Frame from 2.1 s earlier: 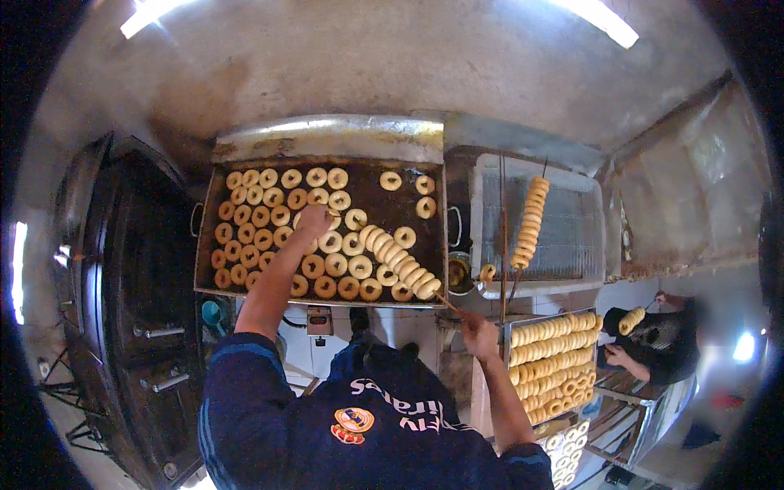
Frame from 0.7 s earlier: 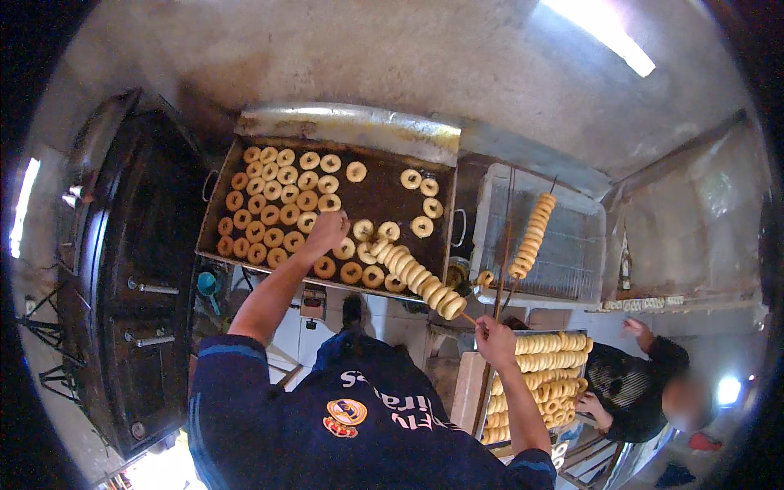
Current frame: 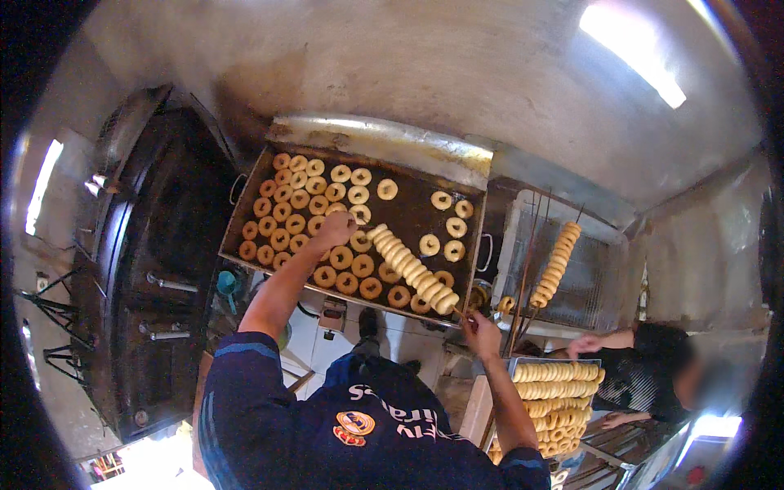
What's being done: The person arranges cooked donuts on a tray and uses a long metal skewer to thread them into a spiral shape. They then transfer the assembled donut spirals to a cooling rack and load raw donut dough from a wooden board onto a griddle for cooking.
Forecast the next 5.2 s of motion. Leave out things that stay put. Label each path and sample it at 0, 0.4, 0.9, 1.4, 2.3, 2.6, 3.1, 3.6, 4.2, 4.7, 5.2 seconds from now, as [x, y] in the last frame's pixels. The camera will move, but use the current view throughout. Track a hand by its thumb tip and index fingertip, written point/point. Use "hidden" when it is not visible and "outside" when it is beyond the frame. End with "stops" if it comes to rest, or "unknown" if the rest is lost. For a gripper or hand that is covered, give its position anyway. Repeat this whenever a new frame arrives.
long donut skewer: [414, 269] [397, 240] [386, 221] [416, 278] [402, 262] [378, 250] [342, 181] [346, 201] [456, 228] [602, 280] [600, 281]
short thin stick: [363, 230] [340, 199] [315, 154] [339, 231] [343, 224] [312, 205] [217, 175] [244, 265] [353, 267] [412, 282] [423, 284]
left hand: [355, 219]/[349, 220] [331, 195]/[327, 197] [295, 150]/[289, 150] [326, 224]/[322, 224] [337, 225]/[333, 224] [305, 209]/[301, 209] [196, 199]/[199, 195] [239, 281]/[243, 281] [334, 278]/[338, 277] [388, 287]/[390, 288] [405, 294]/[403, 293]
right hand: [464, 319]/[469, 314] [452, 306]/[455, 302] [442, 294]/[442, 292] [471, 326]/[477, 327] [456, 306]/[462, 305] [439, 300]/[444, 298] [406, 264]/[412, 268] [404, 270]/[413, 277] [445, 300]/[441, 302] [576, 318]/[572, 322] [526, 325]/[530, 324]

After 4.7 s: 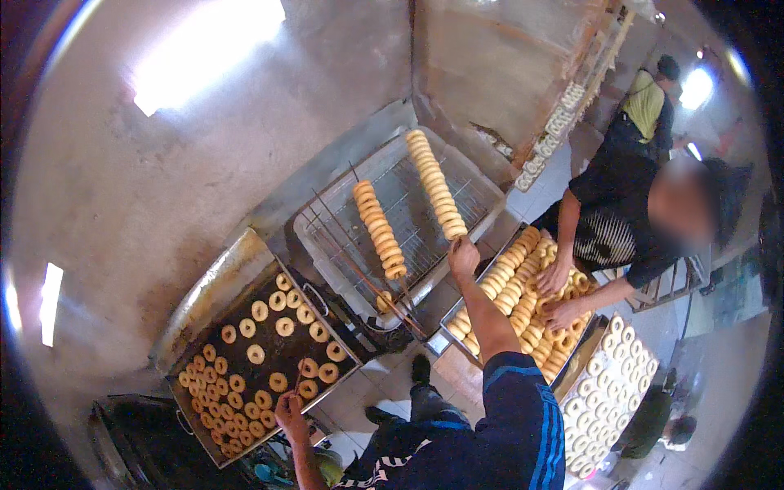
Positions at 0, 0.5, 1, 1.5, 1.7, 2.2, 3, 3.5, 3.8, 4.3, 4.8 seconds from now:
long donut skewer: [368, 255] [368, 255] [353, 228] [335, 398] [336, 390] [345, 387] [338, 384] [327, 367] [323, 345] [317, 325] [334, 377]
short thin stick: [299, 376] [303, 372] [305, 368] [315, 366] [315, 354] [300, 336] [292, 322] [286, 299] [285, 298] [269, 286] [283, 343]
left hand: [288, 397]/[292, 394] [297, 393]/[299, 391] [302, 376]/[303, 374] [312, 373]/[311, 372] [314, 359]/[314, 359] [294, 340]/[294, 339] [285, 325]/[283, 327] [278, 303]/[277, 302] [278, 300]/[276, 299] [259, 289]/[262, 290] [276, 351]/[275, 351]
right hand: [457, 236]/[460, 240] [419, 297]/[421, 292] [407, 302]/[411, 295] [459, 431]/[444, 413] [438, 398]/[418, 384] [443, 423]/[430, 407] [414, 431]/[404, 415] [392, 417]/[385, 402] [384, 397]/[376, 380] [388, 379]/[378, 364] [427, 397]/[413, 385]

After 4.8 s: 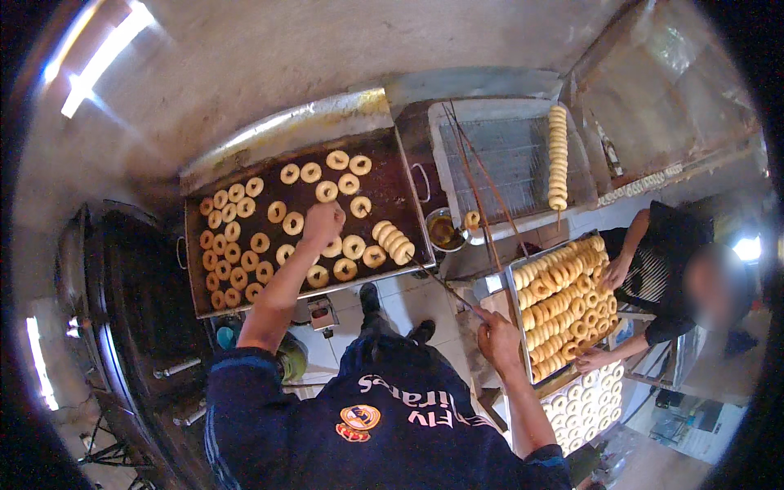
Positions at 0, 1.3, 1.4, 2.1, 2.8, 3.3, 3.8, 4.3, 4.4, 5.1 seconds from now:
long donut skewer: [416, 263] [371, 208] [368, 207] [390, 251] [373, 239] [367, 224] [355, 220] [372, 248] [367, 238] [325, 222]
short thin stick: [352, 209] [312, 165] [305, 166] [317, 225] [307, 199] [303, 181] [274, 197] [293, 231] [295, 222] [241, 217]
left hand: [340, 214]/[337, 214] [302, 165]/[301, 167] [299, 166]/[298, 168] [308, 224]/[303, 224] [296, 198]/[293, 200] [291, 177]/[289, 181] [262, 201]/[261, 202] [281, 232]/[278, 233] [282, 227]/[280, 226] [231, 221]/[229, 220]
right hand: [484, 324]/[477, 306] [442, 274]/[437, 260] [443, 274]/[438, 261] [484, 291]/[482, 281] [445, 284]/[445, 275] [435, 269]/[434, 261] [438, 261]/[441, 257] [455, 266]/[457, 258] [445, 264]/[446, 257] [413, 247]/[415, 241]

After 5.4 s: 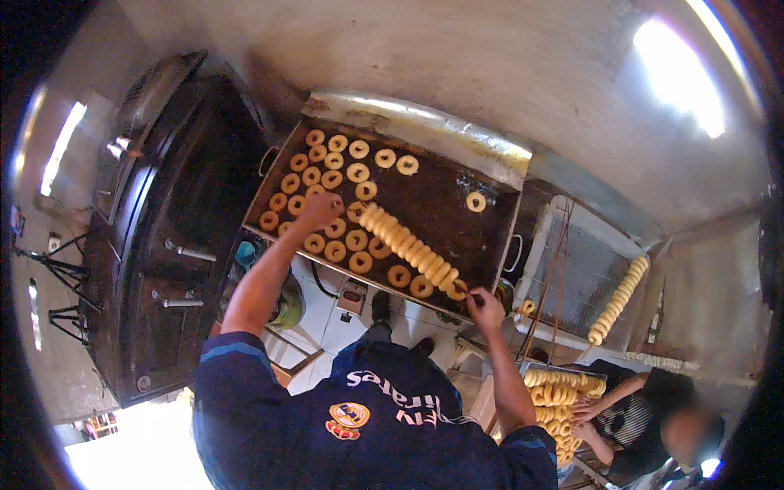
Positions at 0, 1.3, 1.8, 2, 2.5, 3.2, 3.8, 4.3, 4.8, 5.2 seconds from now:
long donut skewer: [410, 249] [406, 223] [436, 285] [416, 267] [409, 257] [387, 221] [381, 191] [383, 194] [377, 189] [500, 219]
short thin stick: [352, 208] [329, 168] [360, 228] [343, 216] [346, 209] [334, 176] [304, 124] [269, 239] [293, 262] [374, 262]
left hand: [343, 207]/[341, 202] [319, 167]/[315, 167] [344, 229]/[340, 227] [332, 215]/[327, 212] [339, 215]/[336, 214] [327, 183]/[324, 182] [289, 134]/[288, 134] [263, 249]/[264, 249] [276, 275]/[281, 276] [359, 267]/[361, 267]
right hand: [471, 298]/[476, 294] [466, 290]/[470, 287] [491, 322]/[497, 319] [475, 307]/[480, 305] [467, 303]/[473, 300] [442, 273]/[449, 270] [434, 265]/[440, 264] [429, 254]/[437, 257] [406, 266]/[410, 266] [486, 303]/[485, 304]

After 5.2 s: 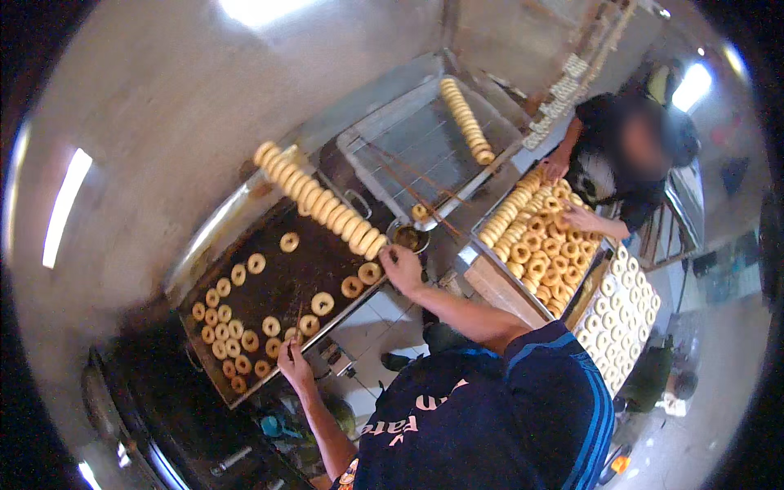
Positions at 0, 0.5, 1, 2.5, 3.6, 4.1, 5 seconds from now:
long donut skewer: [320, 202] [461, 130] stops
long donut skewer: [414, 196] [414, 196] [417, 169] [411, 270] [384, 254] [365, 237] [368, 242]
short thin stick: [296, 325] [339, 270] [350, 270] [330, 283] [342, 232] [325, 211] [300, 221]
left hand: [293, 339]/[296, 337] [325, 291]/[327, 292] [344, 282]/[341, 285] [324, 290]/[323, 290] [328, 228]/[326, 230] [316, 212]/[316, 213] [291, 229]/[288, 230]
right hand: [386, 250]/[390, 251] [479, 178]/[482, 180] [459, 198]/[460, 189] [501, 311]/[486, 296] [442, 303]/[435, 290] [421, 289]/[414, 274] [440, 278]/[430, 266]

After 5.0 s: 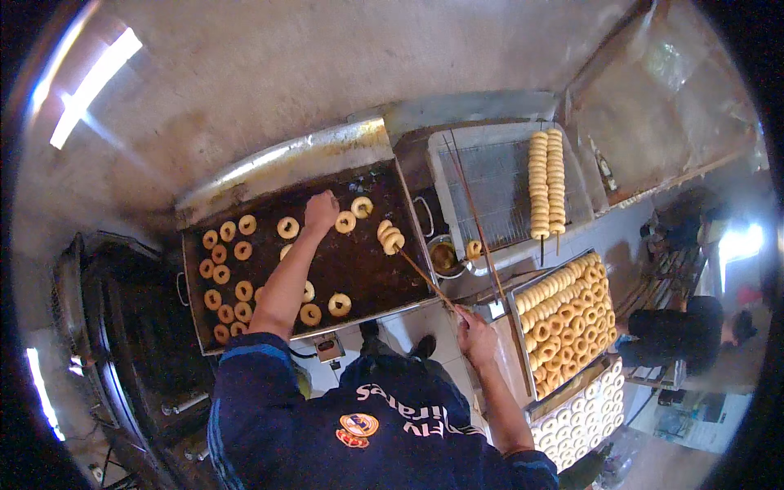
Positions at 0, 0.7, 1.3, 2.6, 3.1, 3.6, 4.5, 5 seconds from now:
long donut skewer: [416, 267] [399, 272] [361, 242] [349, 291] [308, 287] [292, 284] [359, 294] [336, 289]
short thin stick: [347, 201] [323, 222] [299, 209] [264, 304] [233, 299] [204, 303] [274, 311] [255, 307]
left hand: [334, 205]/[331, 204] [312, 225]/[308, 224] [286, 209]/[286, 211] [256, 316]/[253, 317] [239, 310]/[238, 311] [195, 316]/[196, 317] [265, 321]/[263, 323] [257, 321]/[255, 321]
right hand: [463, 324]/[459, 308] [457, 315]/[451, 304] [428, 286]/[423, 274] [412, 283]/[408, 277] [373, 282]/[370, 275] [371, 283]/[368, 275] [442, 280]/[438, 273] [407, 278]/[404, 273]

